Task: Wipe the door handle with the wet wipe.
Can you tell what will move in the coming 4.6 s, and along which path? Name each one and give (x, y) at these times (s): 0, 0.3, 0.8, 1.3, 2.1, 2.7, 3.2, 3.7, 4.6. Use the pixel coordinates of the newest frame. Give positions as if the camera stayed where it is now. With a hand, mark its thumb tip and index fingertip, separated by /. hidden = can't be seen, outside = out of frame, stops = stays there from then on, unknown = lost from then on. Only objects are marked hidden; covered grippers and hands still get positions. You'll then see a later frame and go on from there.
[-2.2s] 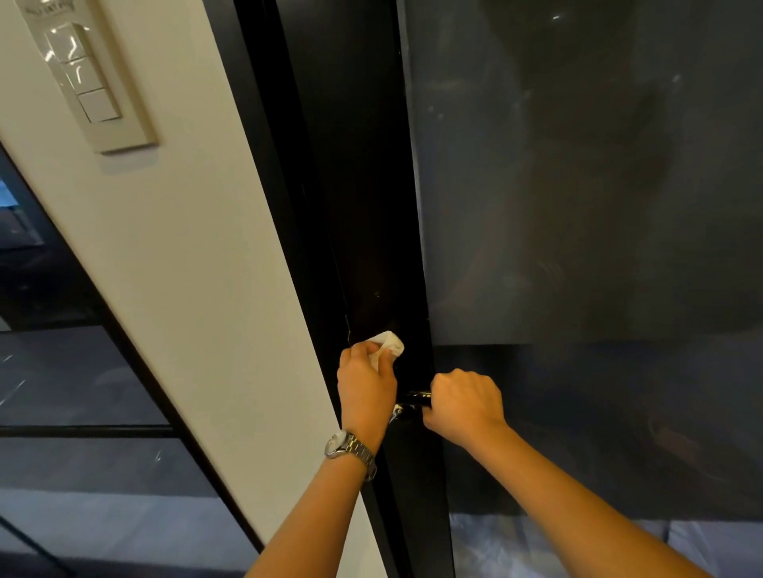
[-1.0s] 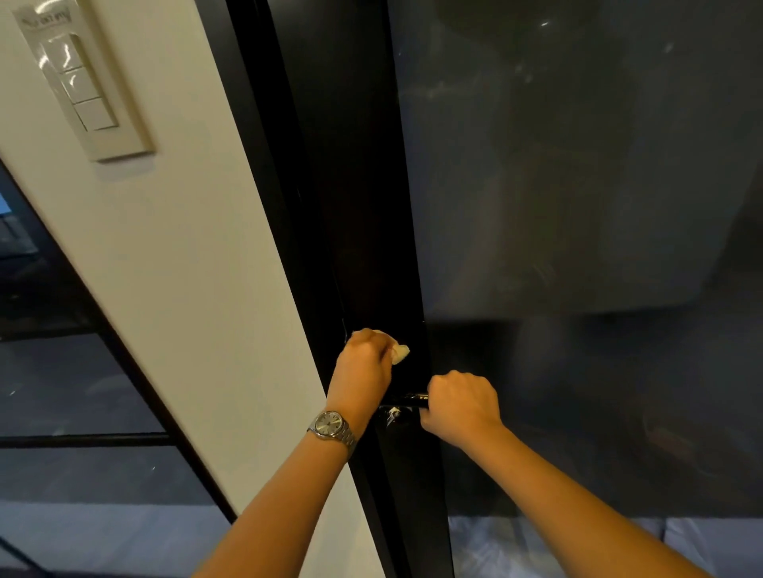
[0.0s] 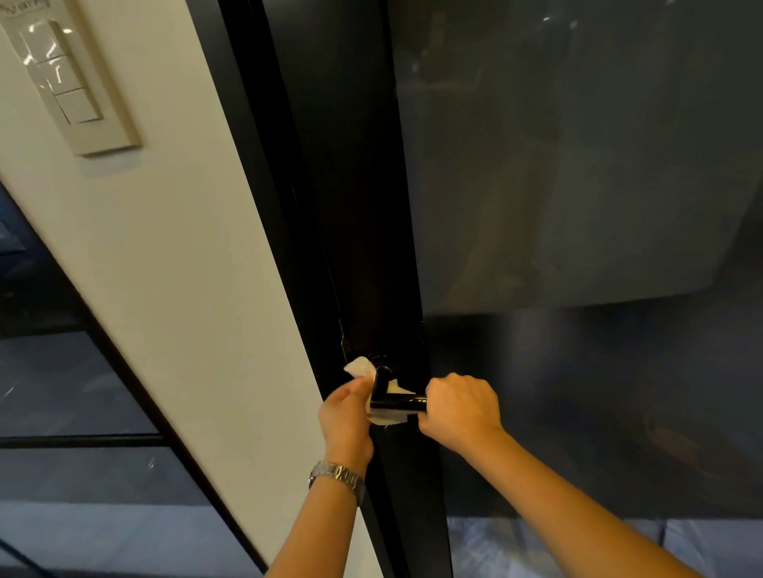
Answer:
white wet wipe: (379, 393) (384, 362) (407, 373) (404, 372) (400, 368) (381, 364) (393, 366) (403, 361) (391, 419)
left hand: (368, 379)/(370, 380) (377, 367)/(375, 365) (403, 364)/(402, 354) (404, 360)/(413, 347) (393, 359)/(392, 355) (373, 361)/(373, 359) (374, 378)/(390, 365) (399, 359)/(404, 345) (367, 356)/(373, 366)

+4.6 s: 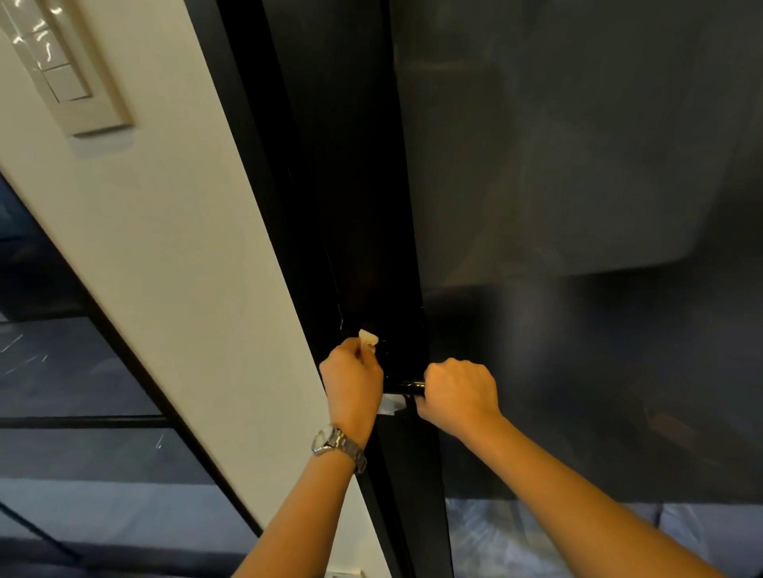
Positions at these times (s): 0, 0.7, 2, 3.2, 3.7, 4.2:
white wet wipe: (389, 403) (397, 341) (377, 349) (381, 413) (372, 425) (398, 341)
left hand: (365, 341)/(372, 351) (394, 334)/(395, 322) (374, 345)/(378, 353) (362, 337)/(360, 334) (360, 357)/(360, 358) (400, 346)/(397, 342)

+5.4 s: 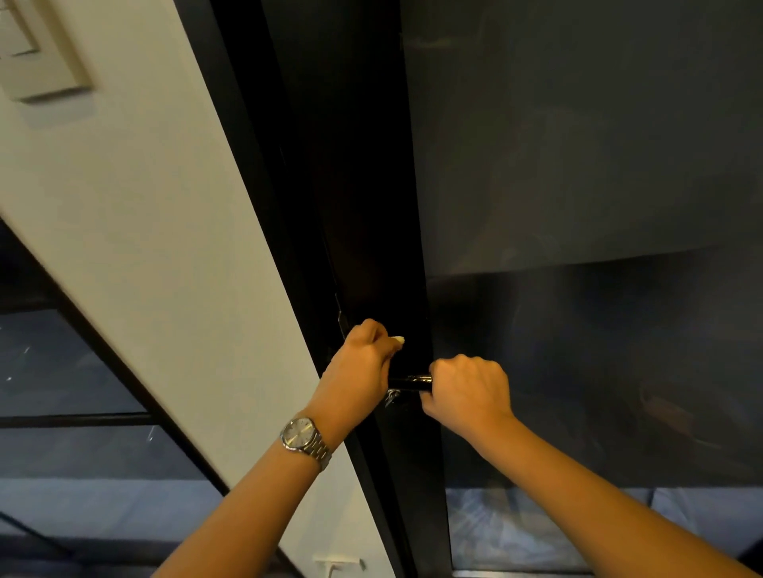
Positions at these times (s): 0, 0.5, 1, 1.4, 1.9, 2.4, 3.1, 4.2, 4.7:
white wet wipe: (397, 341) (380, 401) (393, 334) (388, 328) (401, 338) (392, 404) (371, 411) (413, 361) (422, 353)
left hand: (399, 345)/(402, 327) (383, 331)/(379, 328) (392, 334)/(390, 331) (388, 327)/(384, 323) (395, 328)/(397, 320) (367, 355)/(377, 355) (381, 338)/(380, 336) (405, 384)/(401, 383) (402, 360)/(411, 361)
right hand: (419, 374)/(431, 373) (419, 373)/(430, 373) (420, 374)/(431, 373) (420, 374)/(432, 375) (418, 376)/(431, 375) (419, 375)/(430, 375) (419, 375)/(430, 373) (399, 379)/(433, 366) (410, 371)/(428, 362)

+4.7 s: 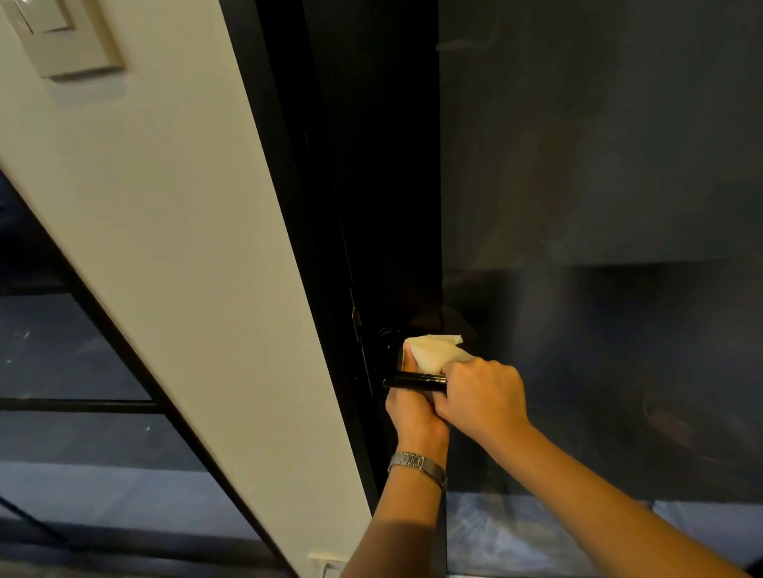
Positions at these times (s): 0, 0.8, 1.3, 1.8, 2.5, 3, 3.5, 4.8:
white wet wipe: (434, 353) (417, 386) (380, 358) (391, 331) (388, 330) (390, 328) (416, 364) (375, 351)
left hand: (414, 359)/(422, 360) (388, 375)/(387, 357) (373, 312)/(376, 298) (381, 334)/(382, 320) (384, 332)/(381, 319) (385, 337)/(387, 317) (385, 355)/(387, 348) (383, 338)/(376, 328)

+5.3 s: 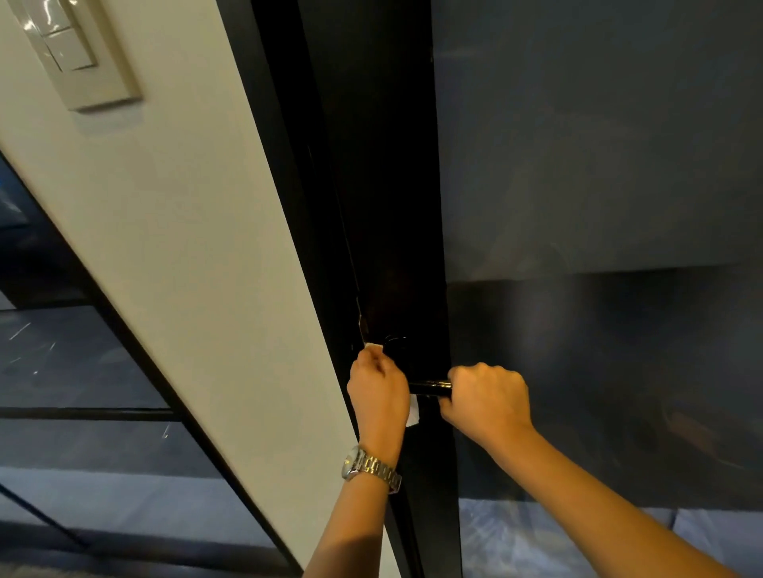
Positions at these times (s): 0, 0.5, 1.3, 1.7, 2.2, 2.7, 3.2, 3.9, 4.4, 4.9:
white wet wipe: (411, 408) (388, 329) (395, 409) (391, 402) (385, 393) (434, 427) (384, 381) (373, 408) (431, 426) (415, 446)
left hand: (380, 349)/(389, 354) (394, 332)/(397, 328) (385, 397)/(394, 378) (384, 399)/(397, 379) (435, 407)/(436, 415) (400, 416)/(402, 407) (416, 397)/(417, 390) (431, 407)/(432, 387) (404, 417)/(404, 412) (395, 403)/(395, 397)

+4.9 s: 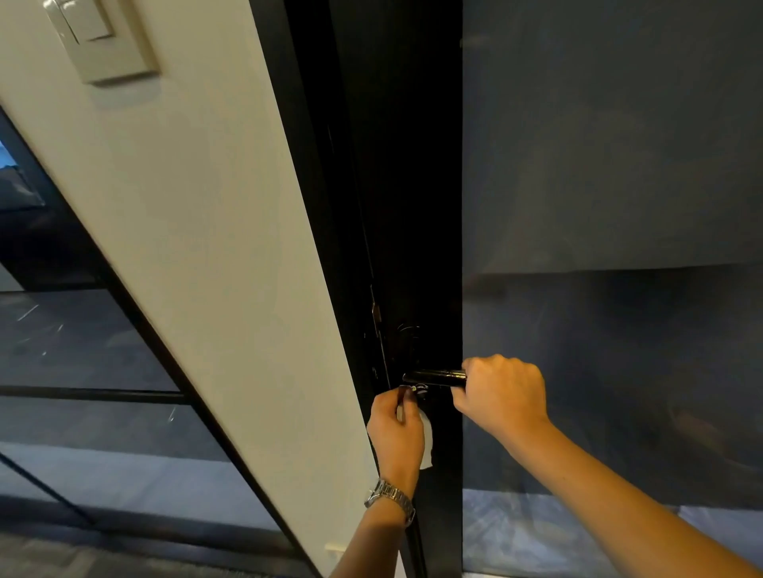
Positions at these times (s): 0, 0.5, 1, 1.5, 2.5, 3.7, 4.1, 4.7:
white wet wipe: (424, 436) (386, 398) (428, 428) (436, 392) (437, 394) (440, 430) (430, 441) (392, 364)
left hand: (405, 392)/(405, 387) (439, 397)/(438, 393) (403, 395)/(417, 381) (436, 395)/(436, 392) (435, 404)/(441, 398) (418, 384)/(415, 388) (422, 385)/(426, 402) (409, 387)/(406, 363)

